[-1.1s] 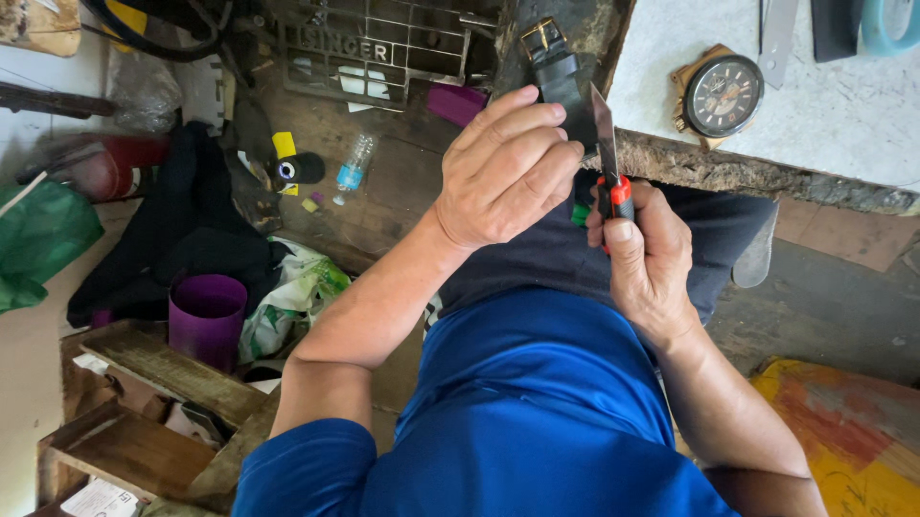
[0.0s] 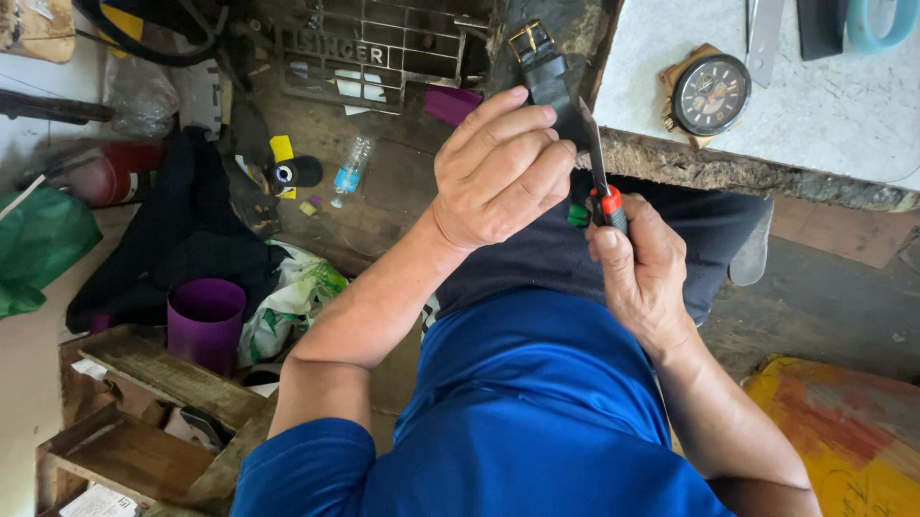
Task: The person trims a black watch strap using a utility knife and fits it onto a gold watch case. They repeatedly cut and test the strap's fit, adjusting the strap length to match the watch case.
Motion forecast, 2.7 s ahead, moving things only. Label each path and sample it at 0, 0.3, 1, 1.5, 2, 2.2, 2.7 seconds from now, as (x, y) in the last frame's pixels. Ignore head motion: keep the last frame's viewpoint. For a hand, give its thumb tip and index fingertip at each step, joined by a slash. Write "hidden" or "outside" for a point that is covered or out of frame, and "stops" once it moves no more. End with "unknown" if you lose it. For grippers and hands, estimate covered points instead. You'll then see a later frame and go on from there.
red and black utility knife: (604, 190) (628, 217) (600, 182) (600, 197) (612, 190) (598, 181) (601, 184)
right hand: (608, 234)/(594, 216) (630, 245)/(604, 226) (610, 222)/(589, 205) (607, 236)/(592, 217) (619, 230)/(595, 209) (609, 224)/(590, 198) (609, 227)/(594, 196)

